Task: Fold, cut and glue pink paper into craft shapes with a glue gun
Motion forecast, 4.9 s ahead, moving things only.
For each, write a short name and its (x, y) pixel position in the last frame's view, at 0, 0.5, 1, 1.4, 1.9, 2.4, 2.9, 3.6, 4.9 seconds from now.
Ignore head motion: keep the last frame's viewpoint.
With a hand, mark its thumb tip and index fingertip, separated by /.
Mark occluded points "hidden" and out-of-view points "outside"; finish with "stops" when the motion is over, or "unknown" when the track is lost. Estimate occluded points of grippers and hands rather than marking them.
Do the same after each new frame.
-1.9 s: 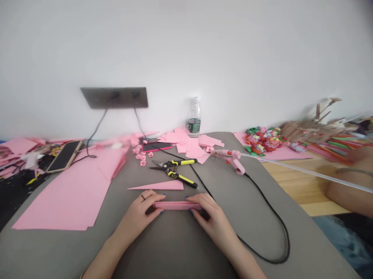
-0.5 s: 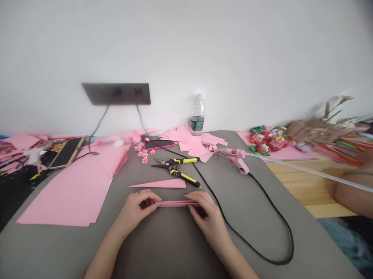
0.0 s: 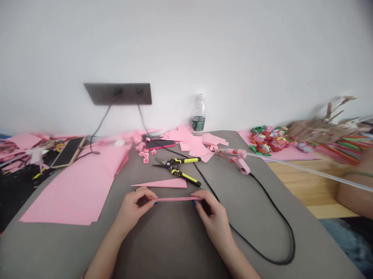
folded pink paper strip: (175, 200) (173, 206) (171, 204) (169, 204) (168, 206) (174, 206) (179, 221) (168, 202) (172, 225)
folded pink paper strip: (175, 198) (173, 203) (170, 201) (169, 200) (167, 201) (174, 198) (177, 206) (207, 187) (179, 232)
left hand: (153, 198)/(156, 200) (159, 202)/(161, 202) (160, 202)/(161, 203) (159, 200)/(163, 203) (158, 203)/(162, 199) (158, 200)/(162, 201) (156, 222)/(163, 197) (150, 214)/(157, 210) (171, 227)/(179, 223)
right hand: (198, 200)/(192, 197) (191, 204)/(185, 206) (183, 204)/(180, 207) (179, 201)/(175, 207) (176, 203)/(173, 208) (189, 205)/(184, 205) (195, 193)/(196, 196) (228, 194)/(226, 189) (193, 200)/(193, 196)

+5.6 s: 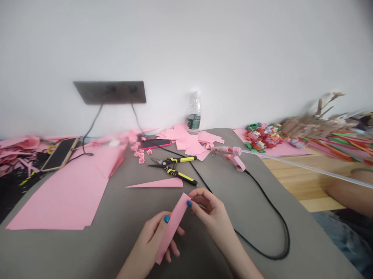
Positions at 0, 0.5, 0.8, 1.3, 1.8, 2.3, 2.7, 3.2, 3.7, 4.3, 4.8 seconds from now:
pink hot glue gun: (234, 153) (234, 153) (234, 154) (262, 175) (214, 206) (210, 208) (208, 208) (212, 208) (211, 209) (206, 215) (211, 212)
folded pink paper strip: (170, 228) (156, 196) (131, 182) (164, 203) stops
folded pink paper strip: (173, 228) (161, 220) stops
left hand: (171, 214)/(180, 223) (149, 202)/(156, 190) (127, 192)/(129, 175) (157, 210)/(163, 193) (158, 209)/(165, 199) (159, 209)/(165, 201) (159, 209)/(165, 201) (159, 208)/(164, 201) stops
right hand: (185, 201)/(189, 198) (221, 183)/(220, 178) (234, 166)/(237, 158) (257, 183)/(258, 201) (216, 215)/(209, 228) (206, 221)/(214, 243) (204, 219)/(212, 240) (206, 219)/(213, 241) (205, 219)/(206, 234) (201, 227)/(200, 237) (207, 222)/(206, 234)

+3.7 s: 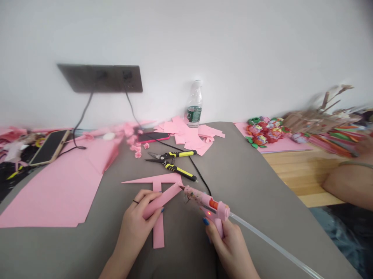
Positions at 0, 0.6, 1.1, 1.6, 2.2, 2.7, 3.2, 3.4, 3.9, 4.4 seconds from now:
pink hot glue gun: (211, 207) (206, 213) (211, 209) (208, 211) (213, 207) (249, 184) (234, 147) stops
right hand: (204, 216)/(205, 230) (200, 224)/(198, 232) (206, 219)/(204, 230) (202, 221)/(202, 235) (207, 219)/(208, 232) (242, 196)/(236, 210) (229, 151)/(229, 157) (228, 152)/(228, 156) unknown

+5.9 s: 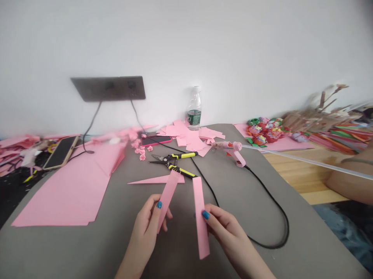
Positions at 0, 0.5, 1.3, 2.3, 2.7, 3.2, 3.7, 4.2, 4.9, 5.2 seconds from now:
folded pink paper strip: (167, 199) (172, 202) (171, 206) (170, 204) (170, 205) (173, 208) stops
folded pink paper strip: (200, 216) (182, 219) (175, 210) stops
left hand: (163, 201)/(168, 203) (174, 205)/(174, 209) (173, 208)/(174, 201) (171, 209)/(173, 196) (170, 208)/(172, 195) (171, 210)/(174, 196) (171, 210)/(175, 196) (171, 211)/(175, 199) (173, 210)/(175, 206) (174, 212)/(176, 208)
right hand: (201, 210)/(200, 224) (184, 212)/(184, 218) (176, 205)/(176, 211) (177, 203)/(179, 209) (175, 205)/(177, 211) (175, 204)/(178, 209) (176, 203)/(180, 208) (175, 204)/(180, 209) (173, 207)/(186, 210) (179, 196)/(182, 194)

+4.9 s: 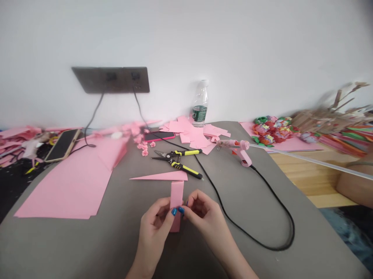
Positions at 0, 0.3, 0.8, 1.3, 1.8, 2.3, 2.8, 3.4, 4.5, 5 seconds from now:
folded pink paper strip: (176, 205) (177, 208) (178, 209) (175, 215) (175, 217) (177, 217) (169, 221) (172, 221) (180, 218) (180, 225)
folded pink paper strip: (177, 205) (178, 208) (179, 209) (175, 215) (176, 217) (178, 217) (170, 221) (173, 221) (181, 218) (181, 225)
left hand: (175, 208)/(178, 203) (177, 210)/(179, 205) (178, 211)/(179, 207) (173, 209)/(177, 215) (174, 215)/(176, 222) (175, 216)/(177, 223) (171, 214)/(171, 221) (175, 212)/(174, 221) (179, 219)/(178, 227) (181, 223)/(181, 234)
right hand: (177, 205)/(189, 208) (184, 195)/(185, 192) (181, 191)/(184, 195) (182, 194)/(185, 199) (193, 190)/(194, 196) (199, 188)/(199, 196) (233, 182)/(240, 193) (229, 182)/(228, 186) (184, 201)/(185, 213) (184, 202)/(189, 216)

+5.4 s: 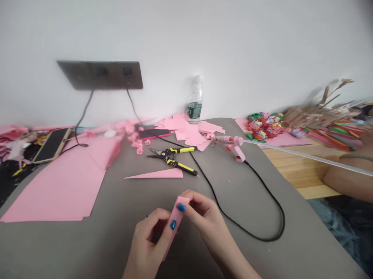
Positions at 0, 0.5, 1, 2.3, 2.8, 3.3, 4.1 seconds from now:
left hand: (176, 219)/(176, 231) (173, 222)/(175, 231) (164, 223)/(171, 226) (161, 220)/(171, 224) (159, 217)/(168, 222) stops
right hand: (177, 199)/(181, 212) (178, 201)/(181, 212) (182, 210)/(186, 214) (184, 209)/(186, 219) (187, 206)/(189, 217) (186, 211)/(187, 220) (189, 211)/(189, 219)

